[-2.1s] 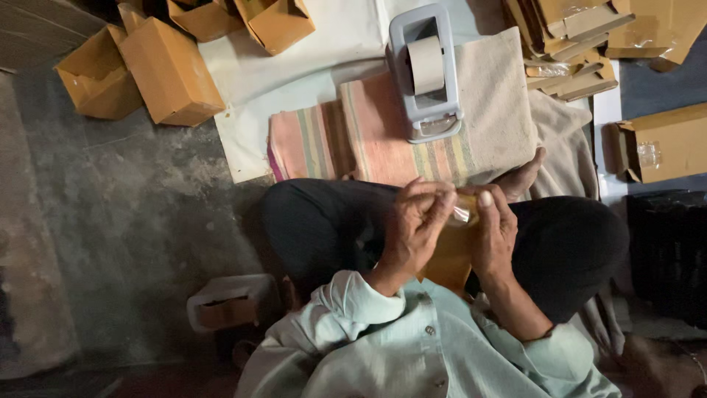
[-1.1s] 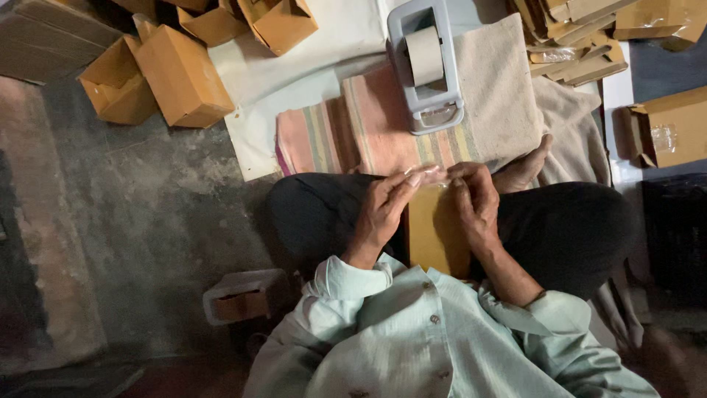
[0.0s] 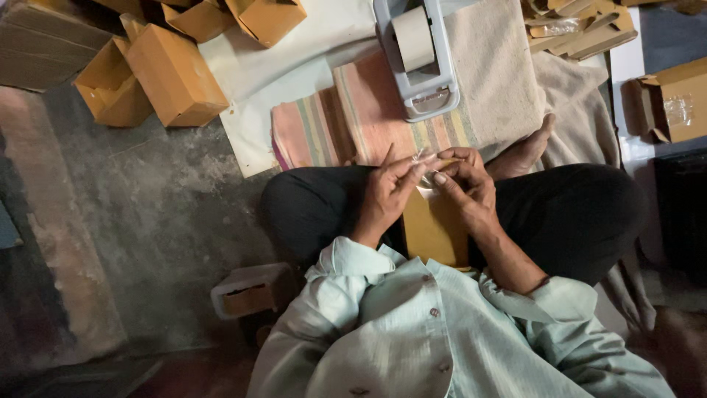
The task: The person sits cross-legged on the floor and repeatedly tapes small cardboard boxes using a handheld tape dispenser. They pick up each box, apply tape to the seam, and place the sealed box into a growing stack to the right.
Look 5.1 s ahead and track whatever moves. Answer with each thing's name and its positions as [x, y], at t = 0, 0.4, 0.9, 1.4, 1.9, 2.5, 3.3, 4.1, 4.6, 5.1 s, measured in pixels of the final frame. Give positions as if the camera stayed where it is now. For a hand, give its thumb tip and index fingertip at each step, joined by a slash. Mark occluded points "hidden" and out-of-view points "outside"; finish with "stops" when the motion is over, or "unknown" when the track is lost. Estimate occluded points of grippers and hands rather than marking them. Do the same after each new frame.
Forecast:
small brown cardboard box: [435, 219] [432, 216] [437, 217] [438, 217] [438, 221] [427, 218] [430, 195] [434, 197] [452, 191] [446, 180]
left hand: [422, 165]/[432, 152] [427, 156]/[436, 148] [431, 167]/[438, 153] [425, 172]/[432, 162] [425, 194]/[434, 195] [445, 211]/[419, 199] [384, 155]/[381, 131] [391, 158]/[386, 156] [395, 172]/[393, 169] [377, 173]/[379, 171]
right hand: [438, 179]/[440, 181] [436, 185]/[440, 177] [431, 190]/[468, 166] [431, 195]/[441, 187] [431, 225]/[441, 206] [420, 238]/[423, 216] [412, 244]/[422, 168] [444, 205]/[474, 172] [514, 176]/[512, 160] [500, 184]/[517, 156]

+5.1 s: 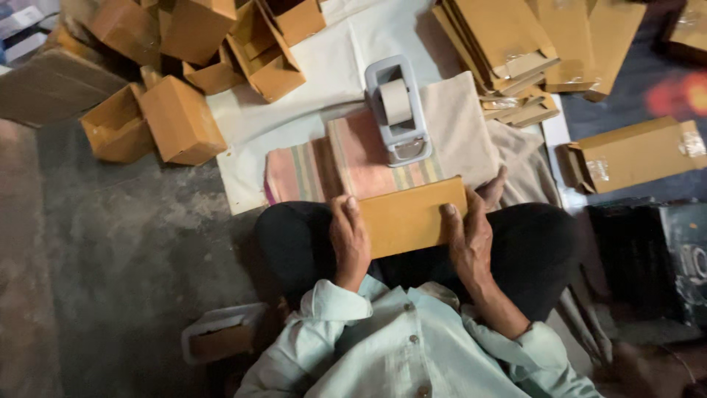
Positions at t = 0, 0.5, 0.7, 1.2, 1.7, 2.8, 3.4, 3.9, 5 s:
small brown cardboard box: [409, 218] [421, 221] [444, 213] [683, 74] hidden hidden hidden hidden hidden
small brown cardboard box: [567, 42] [567, 42] [567, 42] [567, 42] outside [369, 241] [372, 242] [376, 271] [382, 247]
left hand: [352, 200]/[353, 201] [364, 196]/[363, 201] [380, 193]/[373, 173] [387, 196]/[391, 201] [372, 195]/[374, 205] [391, 225]/[382, 222] [377, 191]/[342, 182] [356, 203]/[367, 190] [375, 199]/[365, 179]
right hand: [449, 209]/[461, 190] [455, 219]/[469, 184] [488, 217]/[497, 193] [587, 99]/[581, 109] [539, 83]/[571, 87] [430, 220]/[444, 193] [413, 222]/[410, 199] [401, 235]/[428, 187] [438, 177]/[421, 179]

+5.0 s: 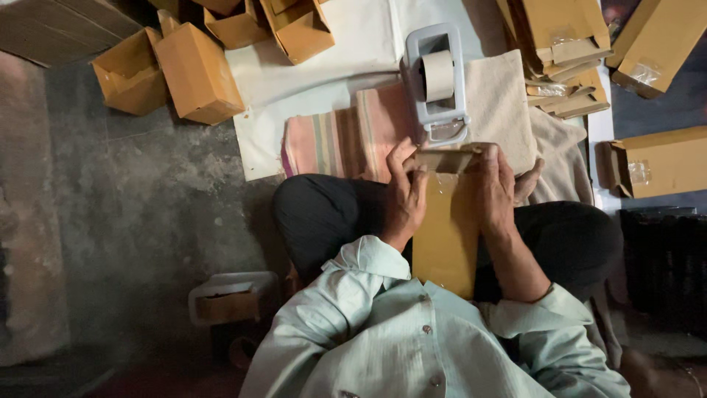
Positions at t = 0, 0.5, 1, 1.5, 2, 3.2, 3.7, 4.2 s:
small brown cardboard box: [446, 223] [446, 224] [448, 224] [449, 221] [442, 213] [430, 216] [437, 206] [438, 204]
left hand: [418, 170]/[409, 147] [436, 166]/[435, 153] [431, 163]/[434, 155] [440, 163]/[438, 158] [442, 154]/[448, 146] [409, 140]/[442, 137] [439, 138]/[445, 136] [440, 139]/[440, 136]
right hand: [490, 152]/[467, 153] [471, 163]/[466, 153] [471, 166]/[464, 160] [457, 166]/[461, 153] [455, 114]/[462, 109] [447, 157]/[459, 144] [451, 169]/[465, 156] [452, 166]/[466, 159]

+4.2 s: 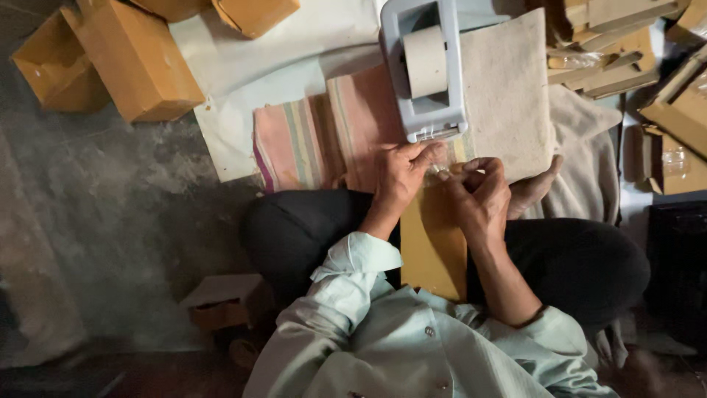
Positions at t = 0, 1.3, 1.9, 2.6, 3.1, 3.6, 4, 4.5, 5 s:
small brown cardboard box: [433, 234] [430, 241] [428, 271] [418, 262] [419, 264] [417, 257] [412, 240] [430, 232] [426, 237]
left hand: [439, 147]/[439, 139] [439, 159]/[433, 158] [377, 212]/[364, 179] [421, 260]/[397, 225] [430, 257]/[400, 213] [410, 222]/[383, 203] [376, 202]/[360, 188] [373, 208]/[359, 190] [381, 206]/[366, 199]
right hand: [453, 177]/[470, 169] [429, 197]/[455, 184] [423, 274]/[451, 247] [412, 281]/[421, 250] [409, 274]/[418, 240] [420, 254]/[446, 237] [446, 229]/[481, 211] [482, 203]/[493, 189] [472, 215]/[488, 196]

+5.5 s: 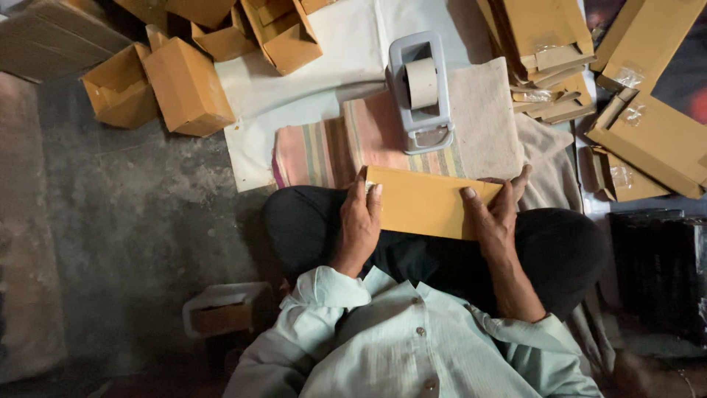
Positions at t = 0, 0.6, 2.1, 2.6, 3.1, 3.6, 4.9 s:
wide flat cardboard box: [654, 139] [654, 139] [630, 69] [657, 147] [657, 147] [657, 147] hidden
small brown cardboard box: [548, 28] [548, 28] [548, 28] [548, 28] outside [503, 11] [370, 190]
left hand: [377, 185]/[366, 165] [384, 181]/[364, 153] [392, 166]/[395, 155] [379, 166]/[385, 174] [390, 178]/[387, 178] [387, 182]/[384, 184] [408, 182]/[397, 177]
right hand: [467, 191]/[481, 182] [466, 193]/[484, 175] outside [579, 122]/[569, 122] [501, 62]/[555, 26] [524, 67]/[586, 19] [438, 192]/[451, 157]

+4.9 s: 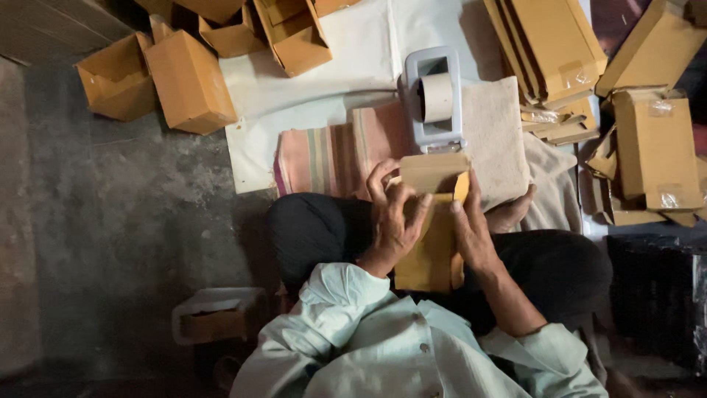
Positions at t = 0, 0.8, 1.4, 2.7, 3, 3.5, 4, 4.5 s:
small brown cardboard box: [429, 227] [431, 235] [425, 229] [427, 233] [431, 234] [427, 233] [419, 241] [421, 250]
pale blue tape dispenser: [434, 102] [434, 102] [434, 102] [434, 102] [434, 102] [434, 102] [433, 118] [440, 121]
left hand: [428, 196]/[416, 189] [398, 188]/[412, 199] [405, 183]/[404, 177] [420, 189]/[415, 192] [435, 197]/[426, 190] [439, 193]/[423, 173] [440, 198]/[429, 178] [445, 196]/[440, 181]
right hand: [453, 206]/[468, 171] [458, 204]/[458, 196] [454, 198]/[452, 176] [446, 195]/[439, 196] [449, 191]/[444, 193] [444, 139]/[460, 133] [436, 132]/[454, 135] [437, 129]/[442, 131]

